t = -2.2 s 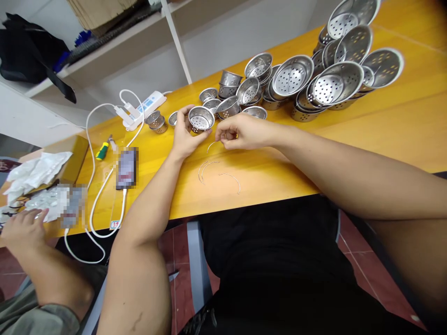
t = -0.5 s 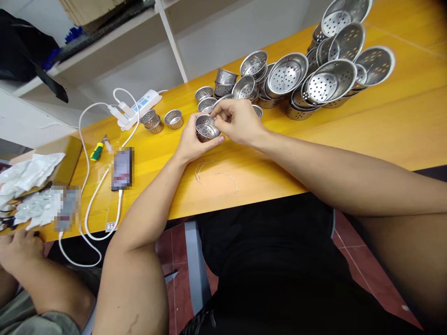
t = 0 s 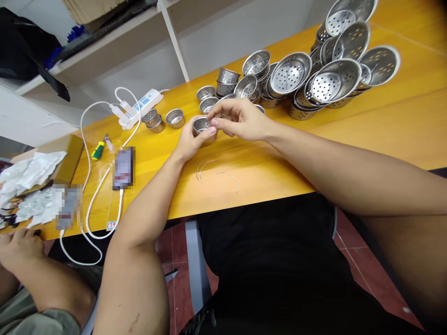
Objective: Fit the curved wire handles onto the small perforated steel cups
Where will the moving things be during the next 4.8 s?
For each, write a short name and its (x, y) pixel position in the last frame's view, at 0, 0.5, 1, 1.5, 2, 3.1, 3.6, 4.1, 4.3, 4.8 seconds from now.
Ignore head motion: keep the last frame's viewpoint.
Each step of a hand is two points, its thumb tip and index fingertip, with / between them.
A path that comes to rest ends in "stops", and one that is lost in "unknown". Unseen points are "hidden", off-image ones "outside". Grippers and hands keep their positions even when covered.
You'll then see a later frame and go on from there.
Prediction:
left hand: (212, 133)/(210, 122) (219, 141)/(211, 119) (218, 141)/(211, 119) (215, 136)/(204, 114) (214, 135)/(203, 113) (213, 138)/(203, 114) (210, 139)/(196, 120) (208, 134)/(194, 116) (200, 126)/(185, 110) (182, 131)/(166, 109)
right hand: (202, 125)/(208, 124) (203, 131)/(217, 126) (204, 133)/(213, 125) (207, 128)/(209, 114) (209, 132)/(209, 117) (207, 138)/(204, 128) (222, 91)/(218, 85) (217, 103)/(215, 101) (214, 107)/(213, 106) (212, 122)/(212, 124)

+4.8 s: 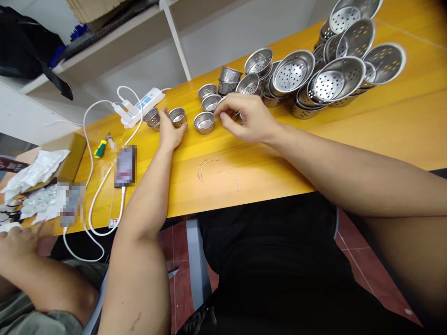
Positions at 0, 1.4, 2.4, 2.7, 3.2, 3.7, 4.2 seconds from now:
small perforated steel cup: (177, 117) (186, 117) (192, 115) (208, 122) (212, 123) (203, 120) (207, 122)
curved wire handle: (233, 174) (227, 155) (224, 114) (225, 118) (223, 116) (213, 115) (213, 120)
left hand: (184, 130)/(168, 108) (190, 129)/(178, 114) (209, 124)/(192, 103) (225, 137)/(207, 108) (232, 139)/(213, 111) (209, 131)/(205, 110) (216, 138)/(209, 110)
right hand: (214, 120)/(214, 122) (236, 164)/(238, 159) (207, 116)/(216, 115) (207, 114)/(216, 116) (211, 115)/(215, 118) (208, 125)/(208, 118) (211, 133)/(217, 123)

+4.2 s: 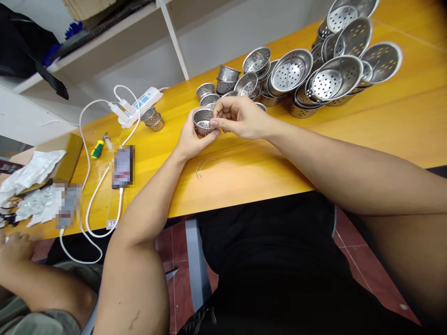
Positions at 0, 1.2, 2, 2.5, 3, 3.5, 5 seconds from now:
small perforated steel cup: (205, 121) (200, 118) (200, 118) (184, 109) (199, 115) (200, 115) (190, 97)
small perforated steel cup: (149, 116) (149, 116) (149, 116) (149, 116) (149, 116) (149, 116) (161, 113)
small perforated steel cup: (157, 124) (157, 124) (157, 124) (157, 124) (157, 124) (157, 124) (169, 119)
left hand: (214, 138)/(207, 109) (213, 132)/(201, 106) (212, 136)/(199, 104) (197, 120)/(177, 100) (203, 129)/(190, 108) (206, 128)/(192, 107) (165, 120)/(149, 109)
right hand: (209, 133)/(215, 123) (206, 132)/(209, 113) (209, 135)/(202, 126) (211, 115)/(207, 102) (210, 116)/(210, 108) (210, 117)/(209, 113) (209, 165)/(209, 168)

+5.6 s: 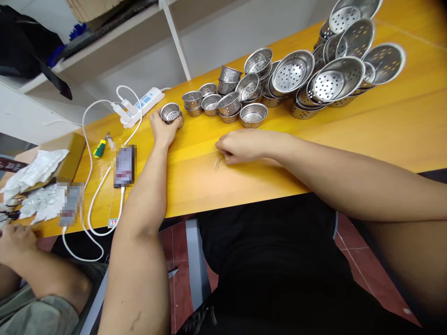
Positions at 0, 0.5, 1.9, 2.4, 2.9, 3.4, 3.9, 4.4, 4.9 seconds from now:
small perforated steel cup: (170, 113) (166, 107) (194, 117) (197, 114) (202, 118) (202, 119) (201, 117) (203, 120) (205, 116)
curved wire handle: (217, 154) (211, 136) (220, 109) stops
left hand: (178, 122)/(162, 110) (181, 110)/(159, 102) (211, 127)/(191, 105) (209, 132)/(194, 104) (214, 133)/(199, 104) (215, 135)/(200, 105) (214, 133)/(200, 104) (217, 136)/(202, 109) (213, 133)/(202, 104)
right hand: (230, 157)/(230, 157) (219, 139)/(216, 136) (209, 112)/(217, 107) (208, 114)/(217, 109) (208, 116)/(216, 113) stops

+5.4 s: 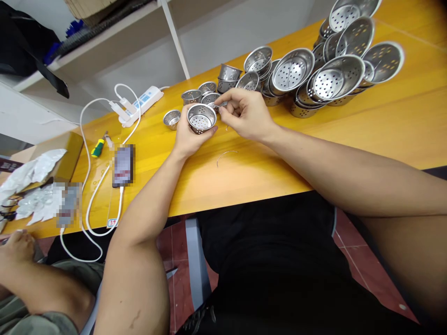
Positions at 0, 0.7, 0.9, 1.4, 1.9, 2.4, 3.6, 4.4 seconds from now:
curved wire handle: (220, 110) (220, 112) (220, 113) (215, 110) (212, 118) (213, 120) (211, 114) (210, 118)
left hand: (216, 133)/(200, 107) (221, 143)/(204, 106) (220, 142)/(205, 105) (217, 138)/(207, 107) (215, 138)/(208, 110) (221, 136)/(212, 111) (213, 130)/(203, 104) (215, 134)/(204, 107)
right hand: (206, 115)/(217, 113) (216, 114)/(211, 113) (211, 116)/(212, 114) (204, 115)/(210, 114) (205, 126)/(216, 118) (201, 130)/(219, 120) (207, 131)/(211, 119) (210, 136)/(205, 128)

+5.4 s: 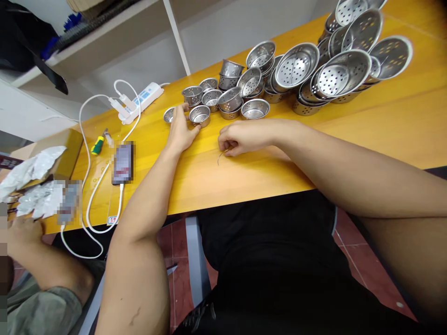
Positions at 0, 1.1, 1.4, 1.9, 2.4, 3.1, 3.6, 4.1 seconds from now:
small perforated steel cup: (169, 115) (174, 114) (172, 103) (183, 105) (183, 109) (190, 108) (206, 115) (210, 116)
curved wire handle: (223, 152) (217, 146) (212, 140) (209, 139) (211, 129) (215, 113) (224, 112) (224, 111)
left hand: (198, 130)/(190, 106) (183, 122)/(164, 105) (188, 101)/(171, 101) (201, 112)/(177, 95) (203, 114)/(181, 98) (206, 121)/(187, 97) (217, 141)/(201, 100) (220, 142)/(204, 101)
right hand: (228, 153)/(227, 154) (230, 148)/(227, 146) (224, 143)/(216, 143) (212, 138)/(211, 142) (207, 130)/(212, 132) (208, 115)/(217, 117) (207, 115)/(214, 114) (210, 113)/(213, 114)

